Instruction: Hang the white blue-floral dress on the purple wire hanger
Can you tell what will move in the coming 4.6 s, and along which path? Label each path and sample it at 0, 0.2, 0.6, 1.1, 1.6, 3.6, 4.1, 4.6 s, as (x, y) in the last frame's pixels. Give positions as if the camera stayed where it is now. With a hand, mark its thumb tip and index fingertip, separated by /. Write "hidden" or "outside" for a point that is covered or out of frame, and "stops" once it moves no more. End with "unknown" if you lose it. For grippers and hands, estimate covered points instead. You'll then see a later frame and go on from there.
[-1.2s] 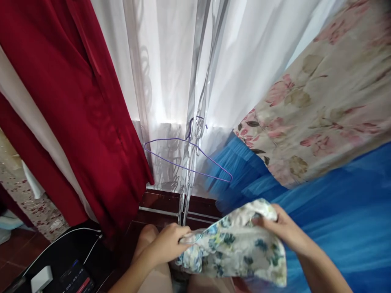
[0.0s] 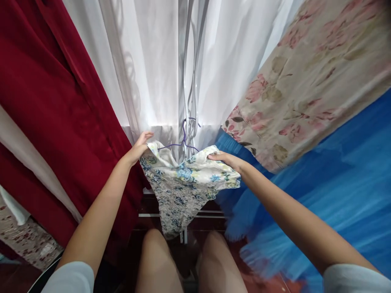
white blue-floral dress: (183, 187) (186, 188) (191, 193) (200, 198) (169, 230) (185, 192) (194, 190) (191, 192)
purple wire hanger: (184, 146) (184, 146) (186, 145) (178, 140) (159, 176) (198, 141) stops
left hand: (150, 149)/(153, 139) (153, 149)/(152, 147) (170, 153)/(171, 144) (168, 148)/(164, 155) (174, 153)/(180, 163) unknown
right hand: (208, 159)/(204, 161) (212, 164)/(211, 165) (237, 164)/(237, 173) (230, 144)/(232, 161) (211, 240)/(192, 204) (194, 206)/(196, 218) (193, 219)/(198, 232) (201, 179)/(199, 187)

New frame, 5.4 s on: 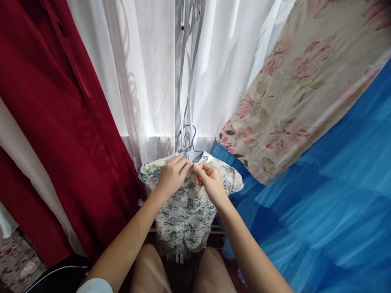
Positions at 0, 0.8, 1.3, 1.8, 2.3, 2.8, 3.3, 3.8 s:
white blue-floral dress: (186, 202) (190, 206) (201, 208) (194, 236) (191, 242) (192, 245) (195, 243) (175, 240)
purple wire hanger: (192, 150) (192, 150) (189, 155) (198, 155) (195, 148) (191, 154) stops
left hand: (191, 165)/(194, 166) (146, 174)/(147, 176) (181, 190)/(171, 164) (163, 167)/(168, 159) (157, 163)/(161, 153) (160, 189)/(163, 181) (184, 235)/(185, 239) (172, 211)/(171, 221)
right hand: (194, 165)/(196, 174) (194, 210)/(198, 219) (205, 213)/(209, 225) (202, 211)/(205, 223) (207, 227)/(207, 239) (206, 226)/(208, 240) (215, 218)/(218, 230) (211, 217)/(212, 212)

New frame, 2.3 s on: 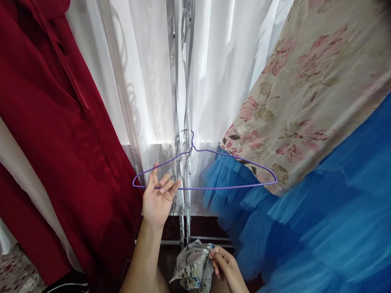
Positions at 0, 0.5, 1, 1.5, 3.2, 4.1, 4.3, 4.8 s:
white blue-floral dress: (194, 265) (194, 271) (197, 269) (173, 266) (185, 207) (194, 217) (197, 219) (202, 210)
left hand: (153, 175)/(157, 163) (157, 203)/(161, 193) (185, 257)/(187, 262) (170, 230)/(170, 242) (155, 182)/(154, 184) (162, 176)/(165, 169) (173, 182)/(179, 179) (175, 178)/(179, 178)
right hand: (211, 247)/(213, 262) (210, 247)/(214, 264) (220, 238)/(223, 254) (216, 236)/(216, 230) (231, 172)/(231, 175) unknown

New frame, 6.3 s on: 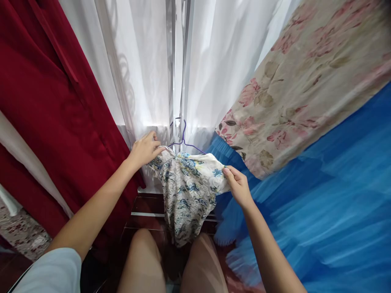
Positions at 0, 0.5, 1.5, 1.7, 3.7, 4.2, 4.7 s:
white blue-floral dress: (188, 191) (186, 196) (187, 194) (187, 195) hidden hidden (164, 204)
purple wire hanger: (183, 145) (183, 145) (183, 145) (183, 145) hidden hidden (167, 148)
left hand: (164, 149)/(160, 151) (160, 152)/(166, 145) (202, 161)/(187, 168) (204, 157)/(200, 161) unknown
right hand: (225, 170)/(220, 174) (224, 172)/(221, 178) (227, 170)/(228, 181) (228, 170)/(228, 181) unknown

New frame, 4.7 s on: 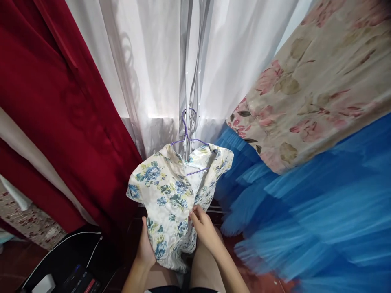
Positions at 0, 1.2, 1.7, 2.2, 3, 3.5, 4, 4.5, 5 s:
white blue-floral dress: (176, 199) (182, 186) (181, 191) (181, 177) (201, 197) (203, 248) (222, 262) (186, 197) (177, 181)
left hand: (149, 217)/(163, 214) (182, 223)/(183, 228) (176, 175)/(179, 165) (139, 141)/(143, 142) (183, 181)/(183, 184) (222, 238)/(225, 244) (209, 241)/(203, 240) (161, 196)/(153, 203) (138, 153)/(142, 153)
right hand: (190, 212)/(190, 215) (191, 158)/(189, 165) (188, 158)/(187, 164) (188, 170)/(190, 176) (213, 207)/(216, 214) unknown

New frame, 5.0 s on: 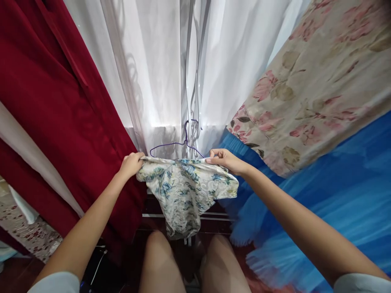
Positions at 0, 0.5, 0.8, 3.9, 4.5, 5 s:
white blue-floral dress: (183, 189) (192, 187) (195, 187) (193, 201) (197, 198) (201, 192)
left hand: (143, 161)/(147, 162) (152, 153)/(156, 153) (158, 142)/(163, 135) (169, 222)/(176, 217) (175, 227)/(166, 217) (207, 237)/(212, 234)
right hand: (208, 163)/(215, 161) (207, 161)/(213, 162) (209, 159)/(215, 164) (203, 219)/(204, 209) (205, 225)/(208, 238) (210, 226)/(211, 242)

